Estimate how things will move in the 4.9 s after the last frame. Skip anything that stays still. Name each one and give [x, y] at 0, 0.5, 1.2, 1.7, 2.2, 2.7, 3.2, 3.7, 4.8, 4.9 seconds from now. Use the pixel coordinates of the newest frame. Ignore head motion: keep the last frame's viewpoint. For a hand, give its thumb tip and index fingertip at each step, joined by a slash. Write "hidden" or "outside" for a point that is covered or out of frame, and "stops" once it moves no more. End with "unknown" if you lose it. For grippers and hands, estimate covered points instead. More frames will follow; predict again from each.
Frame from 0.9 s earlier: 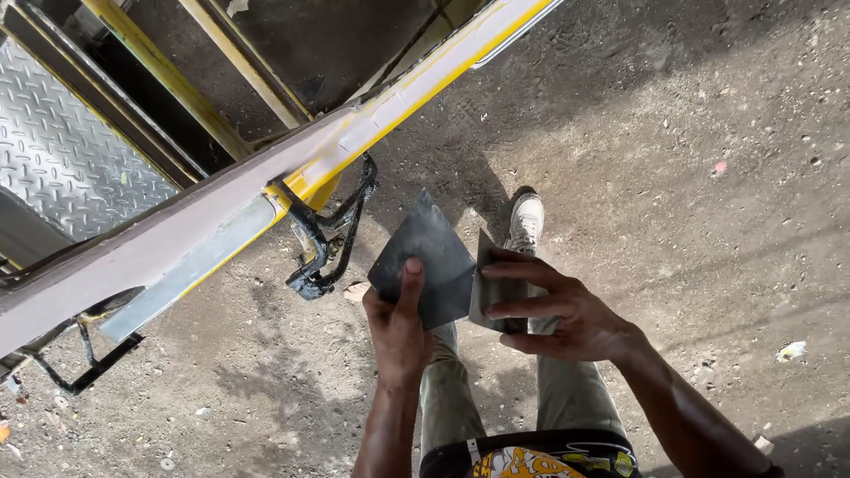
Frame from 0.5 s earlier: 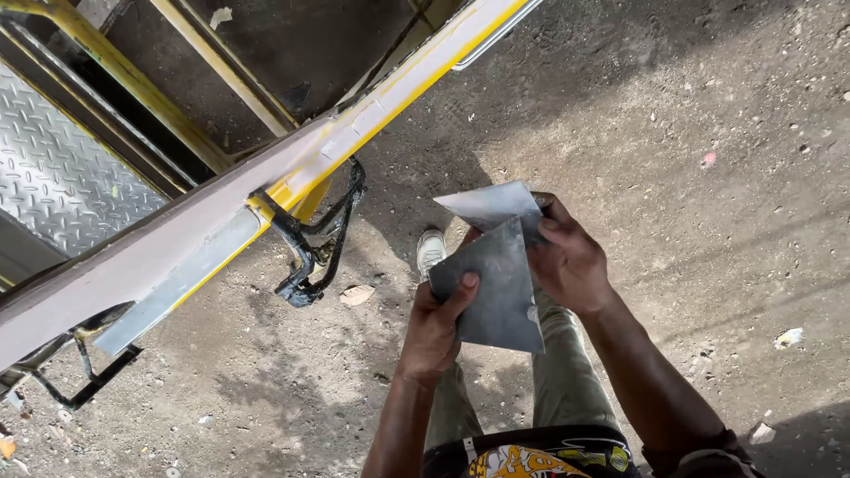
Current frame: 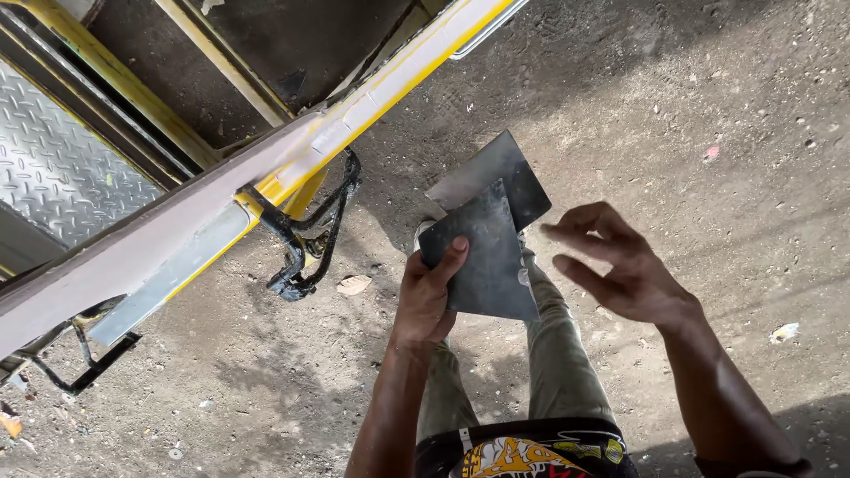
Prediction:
dark metal putty scraper blade: [482, 258] [490, 249] [533, 188] [532, 157] [511, 167] [488, 185] [461, 209] [439, 231] [396, 277] [392, 282]
shiny metal putty scraper blade: [491, 190] [496, 185] [535, 119] [533, 89] [508, 103] [484, 123] [454, 149] [432, 174] [389, 220] [385, 223]
left hand: [458, 245]/[465, 239] [464, 230]/[471, 223] [516, 184]/[523, 193] [515, 156]/[518, 181] [496, 161]/[501, 175] [474, 183]/[479, 199] [446, 204]/[454, 212] [425, 228]/[431, 245] [381, 278]/[398, 293] [377, 281]/[394, 296]
right hand: [563, 244]/[555, 213] [551, 279]/[523, 251] outside outside outside outside outside [530, 20]/outside [439, 100]/[443, 46] [431, 105]/[436, 54]

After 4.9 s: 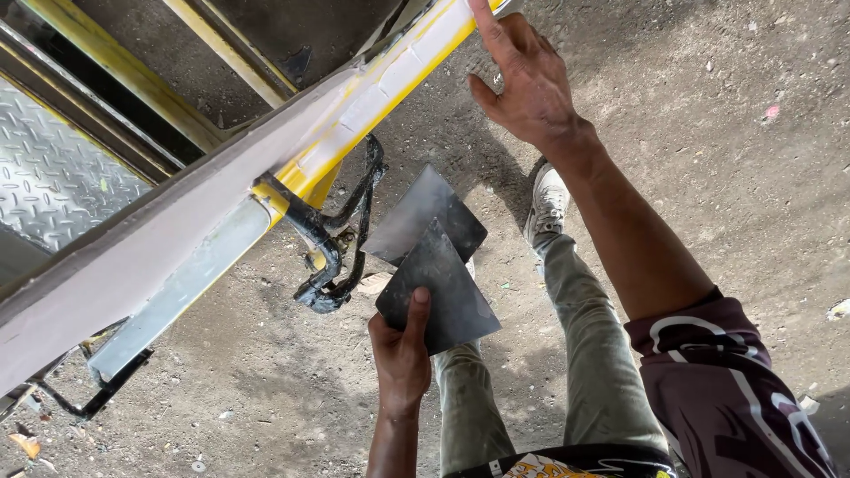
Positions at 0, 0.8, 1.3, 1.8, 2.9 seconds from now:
dark metal putty scraper blade: [437, 292] [415, 321] [409, 327] [420, 317] [427, 308]
shiny metal putty scraper blade: [425, 222] [404, 249] [395, 255] [408, 242] [418, 235]
left hand: [419, 293]/[439, 308] [398, 325]/[417, 326] [390, 333]/[412, 332] [403, 323]/[420, 342] [410, 313]/[428, 315]
right hand: [469, 77]/[486, 4] [412, 137]/[396, 79] [385, 170]/[344, 129] [406, 161]/[388, 101] [430, 103]/[408, 61]

